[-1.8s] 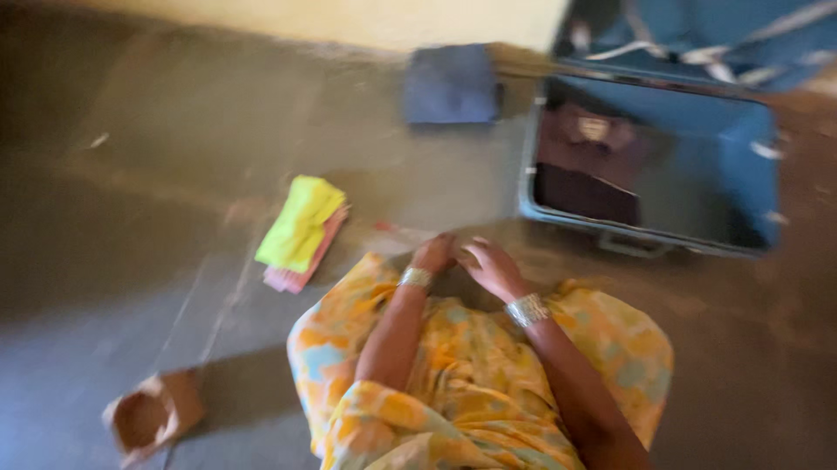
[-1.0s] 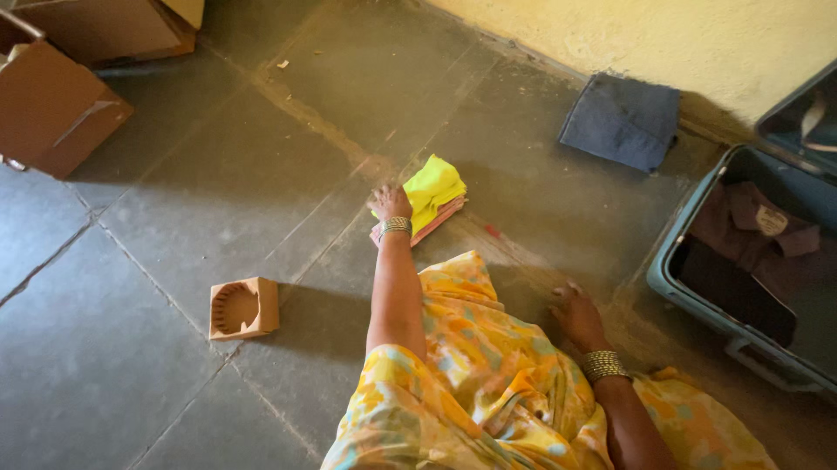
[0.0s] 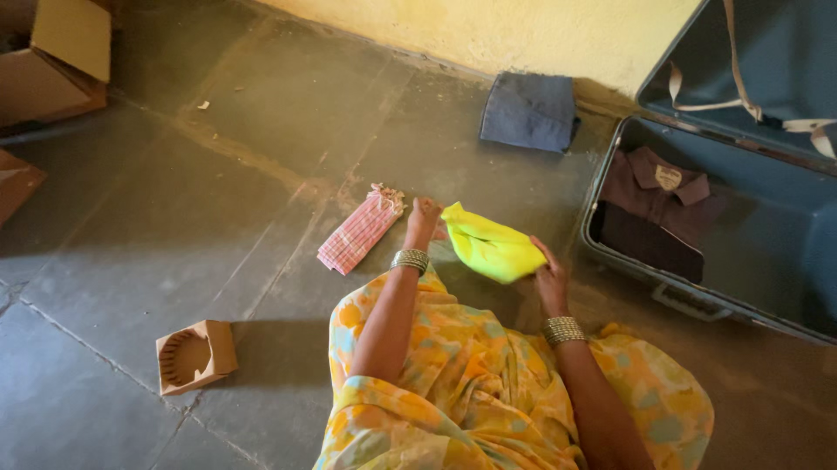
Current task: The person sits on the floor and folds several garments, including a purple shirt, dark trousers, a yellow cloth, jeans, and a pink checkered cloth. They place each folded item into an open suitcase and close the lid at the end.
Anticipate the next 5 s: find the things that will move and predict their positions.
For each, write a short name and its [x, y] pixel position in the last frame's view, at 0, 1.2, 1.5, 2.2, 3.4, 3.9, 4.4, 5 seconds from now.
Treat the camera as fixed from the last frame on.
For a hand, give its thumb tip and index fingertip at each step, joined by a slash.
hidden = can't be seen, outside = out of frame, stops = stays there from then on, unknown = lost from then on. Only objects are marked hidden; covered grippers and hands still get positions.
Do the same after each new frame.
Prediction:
neon yellow shirt: [493, 245] [505, 155] [518, 80] [458, 219] [489, 248] [474, 253] [480, 249] [472, 263]
left hand: [446, 220]/[441, 206] [442, 223]/[434, 221] [438, 212]/[433, 211] [364, 189]/[357, 184] [459, 210]/[449, 204] [460, 208]/[451, 204] [457, 217]/[449, 205] [446, 248]/[448, 234]
right hand: [534, 258]/[530, 240] [518, 104]/[525, 106] outside [541, 301]/[546, 292] [514, 223]/[517, 210] [477, 234]/[489, 217] [500, 214]/[500, 207] [499, 262]/[494, 247]

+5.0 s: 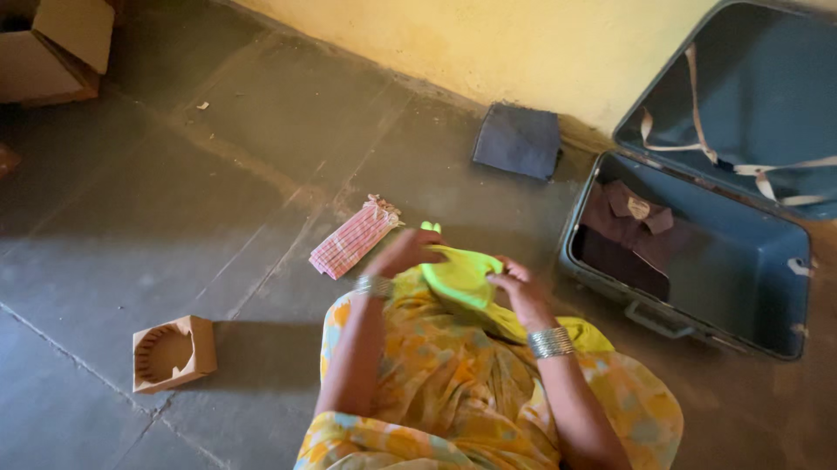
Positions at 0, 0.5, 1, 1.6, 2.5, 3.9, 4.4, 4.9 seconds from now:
neon yellow shirt: [464, 278] [407, 320] [406, 333] [406, 335] [430, 343] [515, 290] [476, 168] [465, 93]
left hand: [440, 262]/[442, 250] [353, 354]/[350, 339] [399, 393]/[404, 374] [411, 379]/[410, 367] [392, 370]/[393, 352] [400, 233]/[396, 213] [403, 66]/[394, 38] [358, 64]/[361, 52]
right hand: [490, 277]/[485, 264] [426, 343]/[420, 333] [426, 354]/[431, 349] [425, 384]/[419, 361] [466, 399]/[467, 375] [733, 295]/[719, 283] [648, 106]/[643, 108] [654, 84]/[642, 82]

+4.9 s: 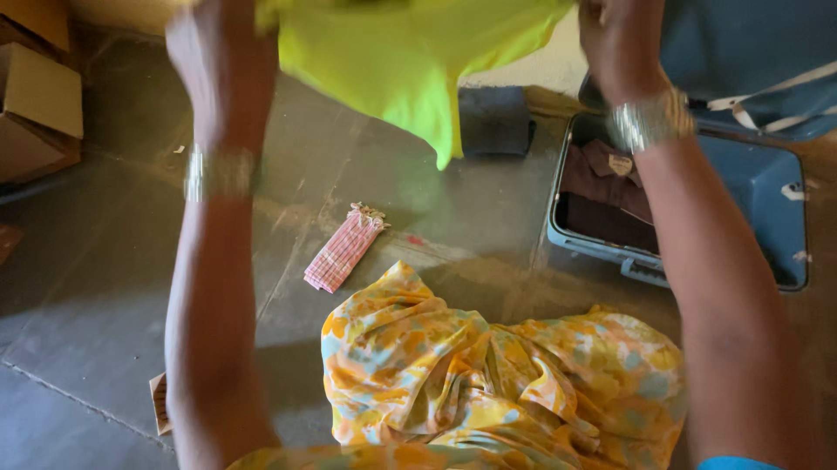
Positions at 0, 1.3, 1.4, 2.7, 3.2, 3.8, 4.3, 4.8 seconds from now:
neon yellow shirt: [399, 59] [445, 221] [448, 222] [437, 224] [439, 210] [441, 207] [431, 206] [447, 214]
left hand: [283, 50]/[282, 37] [448, 332]/[455, 322] [455, 334]/[460, 327] [484, 344]/[482, 332] [470, 295]/[473, 285] [424, 227]/[415, 187] [442, 245]/[404, 222] [444, 268]/[432, 239]
right hand: [584, 11]/[571, 11] [470, 238]/[456, 242] [493, 242]/[479, 245] [459, 291]/[446, 279] [508, 273]/[487, 262] [498, 255]/[494, 234] [470, 251]/[466, 228] [507, 240]/[520, 225]

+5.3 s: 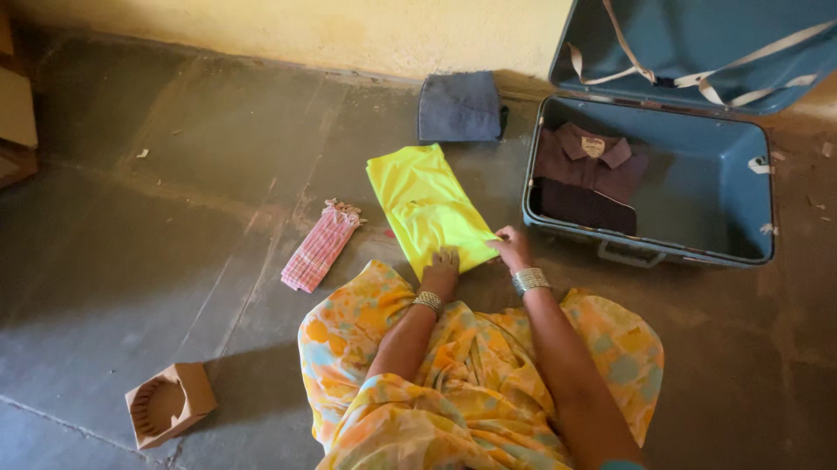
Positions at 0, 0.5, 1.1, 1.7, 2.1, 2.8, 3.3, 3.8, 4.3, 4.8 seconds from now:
neon yellow shirt: [429, 211] [458, 230] [451, 213] [454, 220] [454, 234] [436, 231] [450, 254] [491, 236] [659, 177] [686, 231]
left hand: [450, 283]/[453, 251] [444, 278]/[445, 270] [420, 223]/[408, 202] [433, 234]/[431, 231] [426, 221]/[455, 223] [402, 219]/[439, 207] [437, 226]/[433, 215] [450, 233]/[443, 222] [454, 236]/[455, 234] [453, 242]/[454, 241]
right hand: [485, 241]/[491, 236] [516, 251]/[510, 244] [488, 228]/[488, 202] [463, 219]/[464, 213] [473, 215]/[460, 204] [443, 249]/[468, 206] [467, 280]/[470, 246] [523, 235]/[534, 212] [688, 172]/[696, 151] [750, 215]/[750, 193]

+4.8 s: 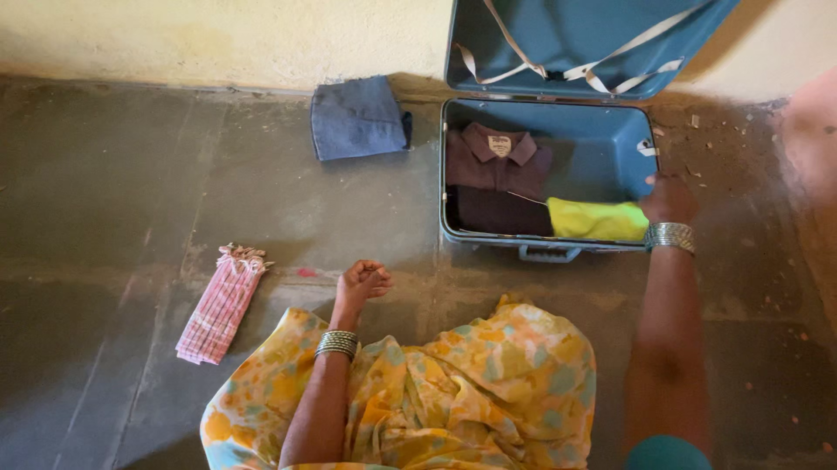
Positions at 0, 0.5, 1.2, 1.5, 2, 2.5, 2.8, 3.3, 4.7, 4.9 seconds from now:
blue jeans: [358, 119] [358, 119] [358, 119] [358, 119] [358, 119] [358, 119] [347, 139] [366, 224] [291, 252] [291, 252]
left hand: [379, 269]/[380, 267] [380, 266]/[381, 265] [282, 244]/[276, 242] [272, 259]/[261, 253] [347, 288]/[340, 267] [357, 289]/[353, 263] [351, 280]/[342, 264] [321, 262]/[317, 261] [266, 271]/[238, 241] [309, 273]/[296, 235]
right hand: [650, 198]/[648, 177] [555, 217]/[554, 200] [437, 251]/[442, 247] [395, 298]/[398, 285] [391, 168]/[401, 152] [374, 120]/[390, 111] [355, 175]/[358, 154] [380, 289]/[358, 277] [384, 262]/[385, 239] [380, 269]/[378, 245]

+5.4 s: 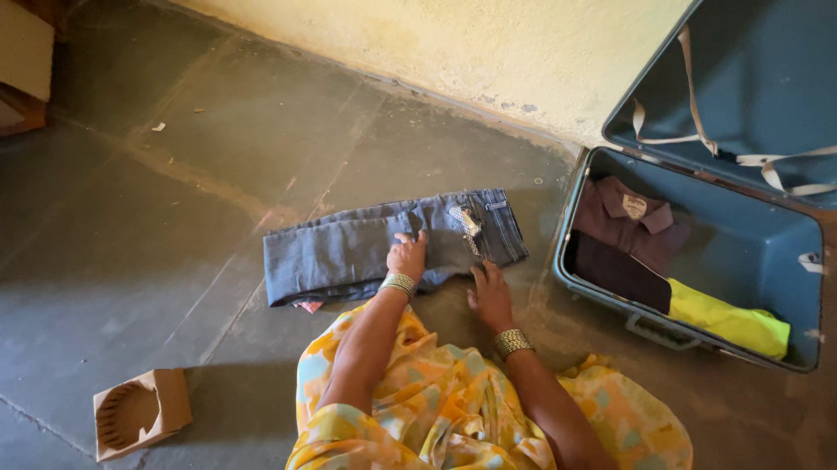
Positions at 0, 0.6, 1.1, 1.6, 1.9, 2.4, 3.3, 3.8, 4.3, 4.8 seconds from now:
blue jeans: [395, 245] [397, 244] [396, 248] [395, 247] [395, 247] [395, 246] [366, 263] [370, 262] [366, 286] [366, 286]
left hand: [415, 251]/[419, 230] [382, 223]/[387, 214] [424, 247]/[419, 239] [430, 256]/[420, 246] [430, 255]/[432, 231] [415, 241]/[413, 238] [226, 319]/[217, 290] [299, 371]/[295, 363] [291, 371]/[293, 369] [305, 376]/[302, 373]
right hand: [469, 291]/[475, 266] [475, 295]/[474, 269] [471, 297]/[473, 269] [468, 298]/[472, 268] [467, 298]/[471, 268] [469, 295]/[472, 268] [466, 321]/[470, 295] [436, 354]/[439, 343] [470, 417]/[473, 402] [443, 392]/[447, 379]

